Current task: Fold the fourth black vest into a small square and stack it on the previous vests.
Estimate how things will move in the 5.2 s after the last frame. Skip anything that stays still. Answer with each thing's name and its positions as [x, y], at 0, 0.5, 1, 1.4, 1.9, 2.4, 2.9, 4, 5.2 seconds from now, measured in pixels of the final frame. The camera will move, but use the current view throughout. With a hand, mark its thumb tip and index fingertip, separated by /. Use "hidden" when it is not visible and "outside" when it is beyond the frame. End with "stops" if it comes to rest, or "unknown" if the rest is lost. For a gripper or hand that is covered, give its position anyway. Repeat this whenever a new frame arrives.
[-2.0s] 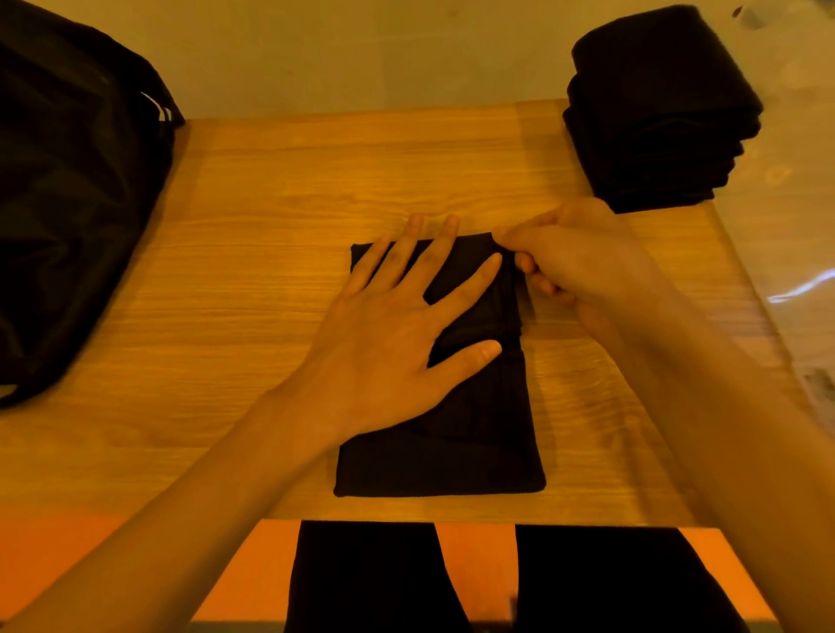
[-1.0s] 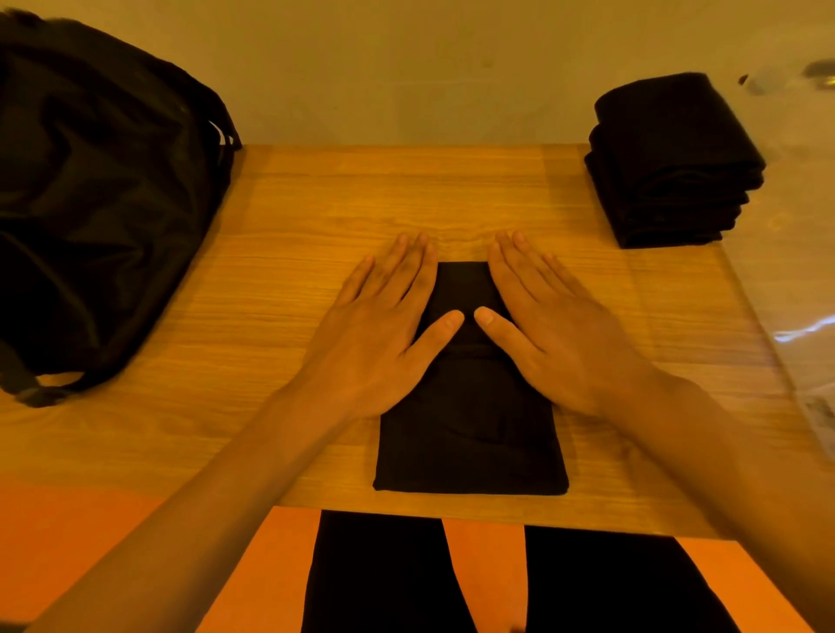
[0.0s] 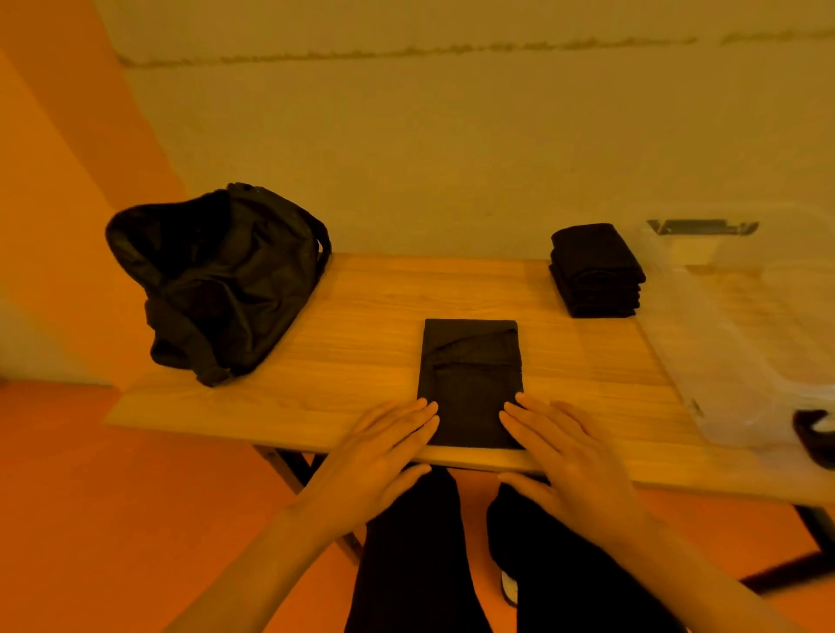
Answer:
folded black vest: [470, 381] [475, 406] [483, 399] [479, 382] [478, 390] [476, 389] [470, 386] [477, 391] [486, 394]
left hand: [430, 465]/[438, 417] [425, 464]/[439, 445] [438, 407]/[441, 400] [437, 352]/[437, 352] [434, 360]/[429, 362] [477, 388]/[461, 350] [439, 411]/[424, 408] [424, 407]/[429, 420] [487, 387]/[449, 353]
right hand: [502, 470]/[504, 414] [514, 474]/[508, 450] [530, 404]/[520, 378] [502, 347]/[499, 338] [502, 349]/[505, 352] [481, 372]/[475, 342] [479, 369]/[477, 335] [430, 385]/[407, 356] [496, 375]/[488, 339]

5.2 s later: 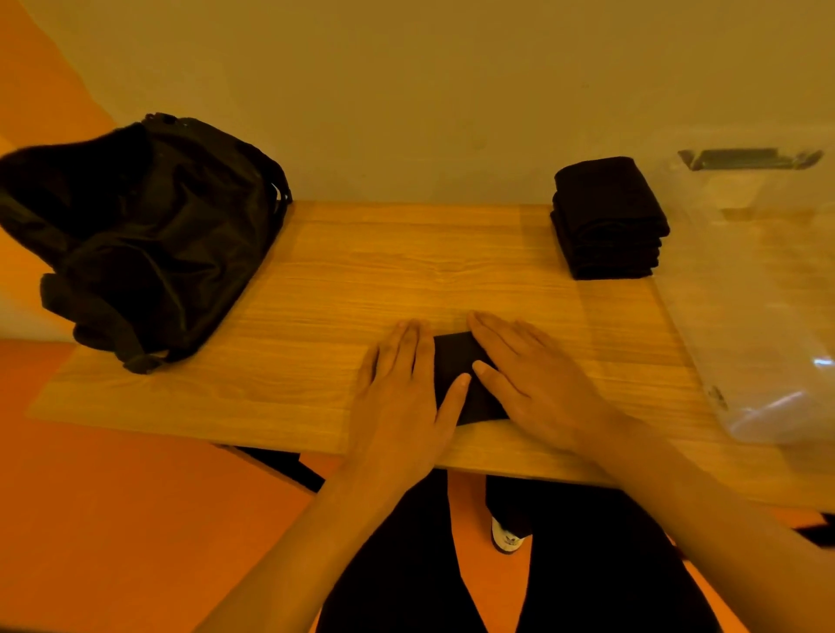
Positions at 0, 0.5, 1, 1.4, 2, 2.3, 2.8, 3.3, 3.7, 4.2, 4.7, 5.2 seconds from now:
folded black vest: [465, 377] [456, 380] [456, 389] [462, 384] [567, 378] [574, 374] [627, 348] [655, 322] [652, 318] [632, 309] stops
left hand: [464, 372]/[424, 326] [435, 332]/[421, 320] [430, 361]/[424, 354] [444, 346]/[440, 328] [530, 339]/[492, 295] [561, 375]/[525, 320] [610, 356]/[566, 324] [619, 293]/[598, 289] [622, 309]/[597, 290] [586, 185]/[584, 151] [601, 216]/[610, 186] [626, 201]/[639, 165]
right hand: [475, 357]/[469, 310] [482, 323]/[476, 308] [467, 357]/[472, 339] [476, 361]/[485, 348] [584, 382]/[606, 348] [575, 387]/[563, 350] [585, 367]/[588, 338] [611, 334]/[616, 303] [609, 323]/[613, 294] [611, 229]/[621, 192] [609, 246]/[631, 213] [604, 243]/[638, 205]

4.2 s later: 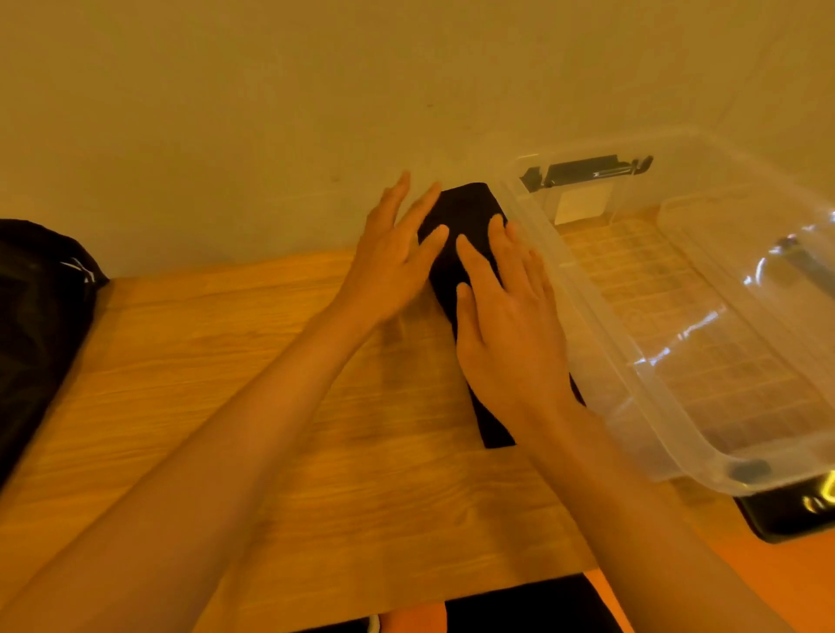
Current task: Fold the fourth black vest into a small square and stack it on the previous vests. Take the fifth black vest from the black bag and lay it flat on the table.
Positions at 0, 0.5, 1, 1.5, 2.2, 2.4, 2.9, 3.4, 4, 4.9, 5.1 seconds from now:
left hand: [441, 227]/[434, 186] [464, 258]/[470, 218] [486, 236]/[493, 193] [241, 403]/[240, 328] outside outside outside outside outside outside outside
right hand: [469, 284]/[473, 237] [476, 293]/[493, 249] [470, 292]/[497, 242] [272, 307]/[311, 245] outside outside outside outside outside unknown

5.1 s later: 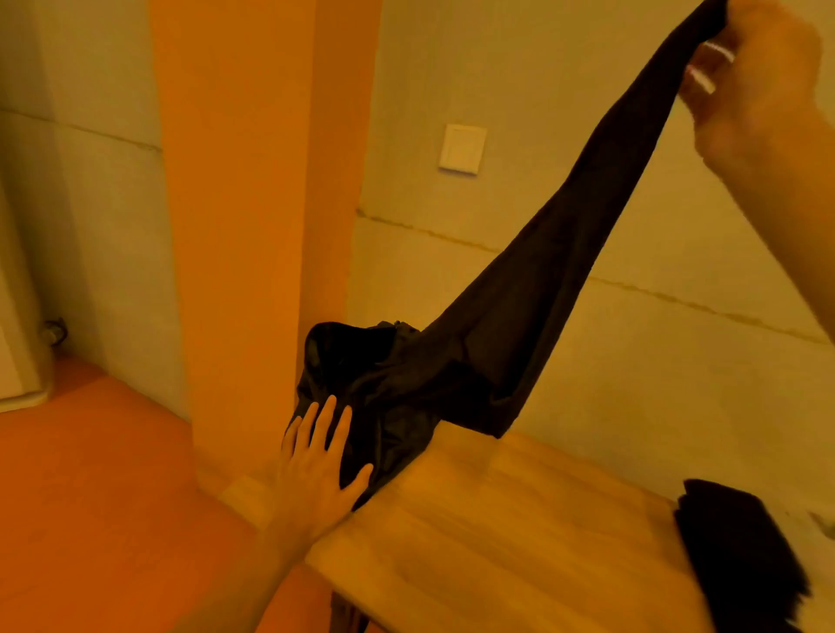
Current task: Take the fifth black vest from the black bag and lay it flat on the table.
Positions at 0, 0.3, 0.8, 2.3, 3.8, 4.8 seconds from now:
black V-neck vest: [522, 313] [544, 485] [497, 514] [608, 615] [609, 607] outside
left hand: [367, 460]/[346, 413] [431, 500]/[417, 443] [468, 562]/[478, 557] [610, 613]/[620, 553] [486, 452]/[468, 462] [686, 626]/[683, 572]
right hand: [720, 13]/[699, 20] [661, 334]/[643, 343] [542, 566]/[547, 546] [641, 572]/[611, 609] [694, 535]/[687, 572] [667, 549]/[657, 627]

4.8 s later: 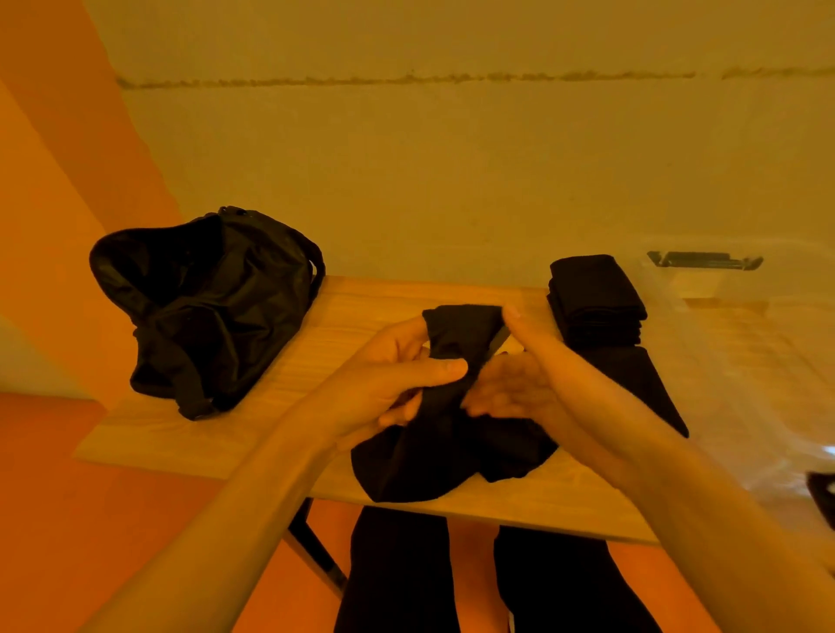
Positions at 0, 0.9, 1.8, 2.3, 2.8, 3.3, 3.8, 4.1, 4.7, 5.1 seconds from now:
black V-neck vest: [446, 424] [372, 224] [395, 276] [399, 385] [460, 327] [478, 284] [407, 260] [408, 258] [443, 289] [503, 318]
left hand: [480, 375]/[485, 331] outside unknown
right hand: [480, 319]/[479, 388] [395, 155]/[400, 194] outside/[563, 24] outside/[375, 43] outside outside outside outside outside outside

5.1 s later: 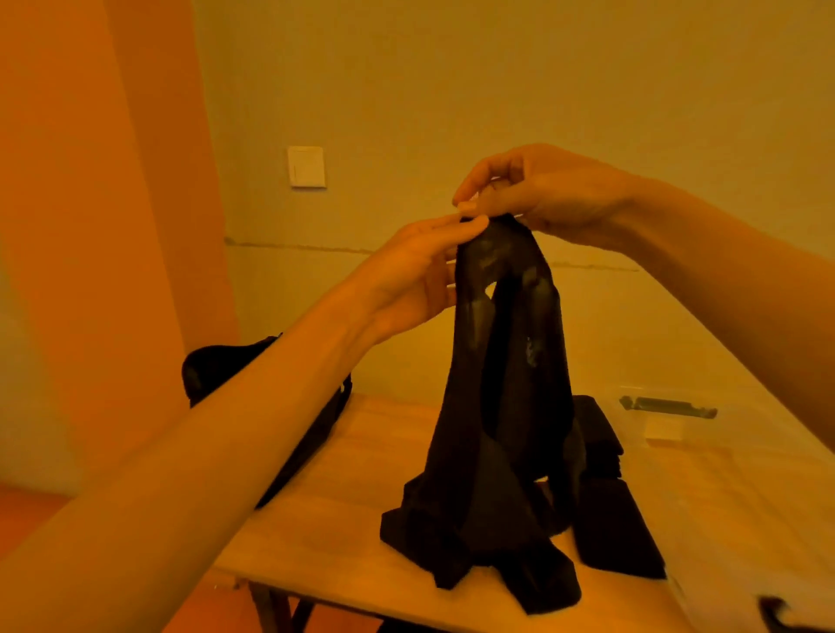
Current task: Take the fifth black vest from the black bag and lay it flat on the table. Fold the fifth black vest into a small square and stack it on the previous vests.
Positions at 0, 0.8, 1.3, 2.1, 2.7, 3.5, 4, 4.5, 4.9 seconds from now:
black V-neck vest: [496, 437] [436, 471] [424, 510] [442, 339] [463, 212] [426, 260] [416, 355] [447, 459] [443, 465]
left hand: [488, 226]/[502, 221] [396, 291]/[405, 266] [342, 377]/[353, 383] [314, 155]/[310, 137] outside outside outside [395, 265]/[393, 264] [397, 285]/[395, 283]
right hand: [460, 209]/[460, 209] [494, 469]/[494, 482] [483, 469]/[481, 485] [538, 175]/[540, 157] outside outside outside [516, 277]/[523, 279] [506, 289]/[515, 290]

